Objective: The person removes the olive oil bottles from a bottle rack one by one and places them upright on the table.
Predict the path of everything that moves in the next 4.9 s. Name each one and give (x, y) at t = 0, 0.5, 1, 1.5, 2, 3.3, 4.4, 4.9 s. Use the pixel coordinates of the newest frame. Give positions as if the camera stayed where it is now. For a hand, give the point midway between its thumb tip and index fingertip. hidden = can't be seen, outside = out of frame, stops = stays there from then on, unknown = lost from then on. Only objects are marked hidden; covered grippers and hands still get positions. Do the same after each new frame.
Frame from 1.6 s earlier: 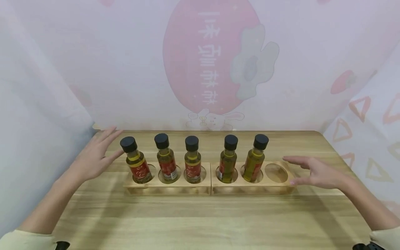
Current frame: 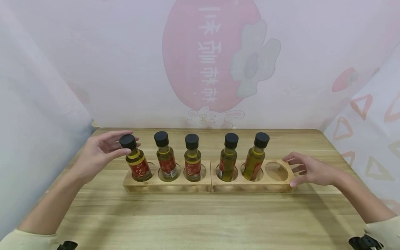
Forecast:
olive oil bottle with red label and black cap: (136, 159) (136, 159) (136, 156) (135, 153) (133, 146) (129, 129) (130, 134) (131, 136)
left hand: (127, 142) (127, 142) (126, 138) (124, 132) (121, 123) (117, 105) (118, 112) (121, 115)

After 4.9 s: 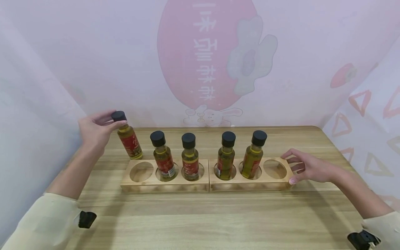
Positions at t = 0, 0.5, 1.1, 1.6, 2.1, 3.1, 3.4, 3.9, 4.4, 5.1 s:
left hand: (117, 115) (119, 117) (117, 118) (115, 117) (101, 112) (136, 126) (142, 129) (149, 131) (155, 137) (155, 136)

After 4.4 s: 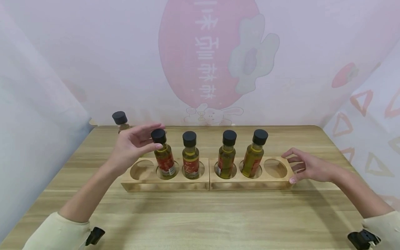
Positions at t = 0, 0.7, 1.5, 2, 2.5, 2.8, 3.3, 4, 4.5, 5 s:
olive oil bottle with red label and black cap: (164, 154) (164, 154) (163, 154) (163, 155) (163, 155) (163, 155) (161, 153) (161, 148) (161, 143) (162, 138)
left hand: (156, 135) (156, 135) (155, 134) (155, 134) (153, 134) (153, 133) (152, 130) (151, 123) (151, 116) (153, 111)

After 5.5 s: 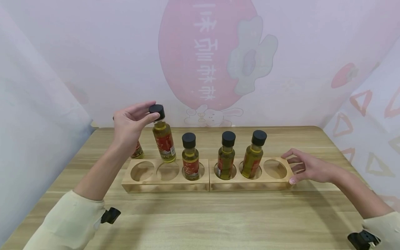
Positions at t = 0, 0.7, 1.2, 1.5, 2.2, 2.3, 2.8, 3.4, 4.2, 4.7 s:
left hand: (153, 108) (152, 106) (152, 105) (153, 108) (156, 113) (157, 113) (156, 113) (157, 115) (151, 118) (149, 128)

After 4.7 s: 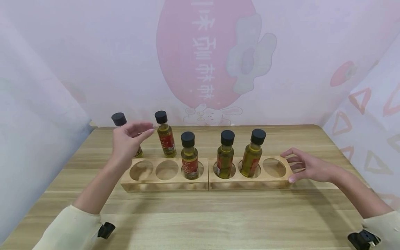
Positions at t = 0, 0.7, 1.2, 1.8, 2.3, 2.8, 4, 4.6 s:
left hand: (147, 127) (164, 138) (175, 138) (184, 140) (187, 141) stops

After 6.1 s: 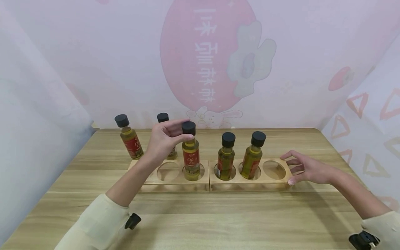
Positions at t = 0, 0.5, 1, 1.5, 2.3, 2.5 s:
olive oil bottle with red label and black cap: (191, 150) (192, 146) (192, 142) (192, 139) (191, 133) (191, 132)
left hand: (185, 128) (186, 124) (185, 118) (184, 114) (184, 110) (184, 109)

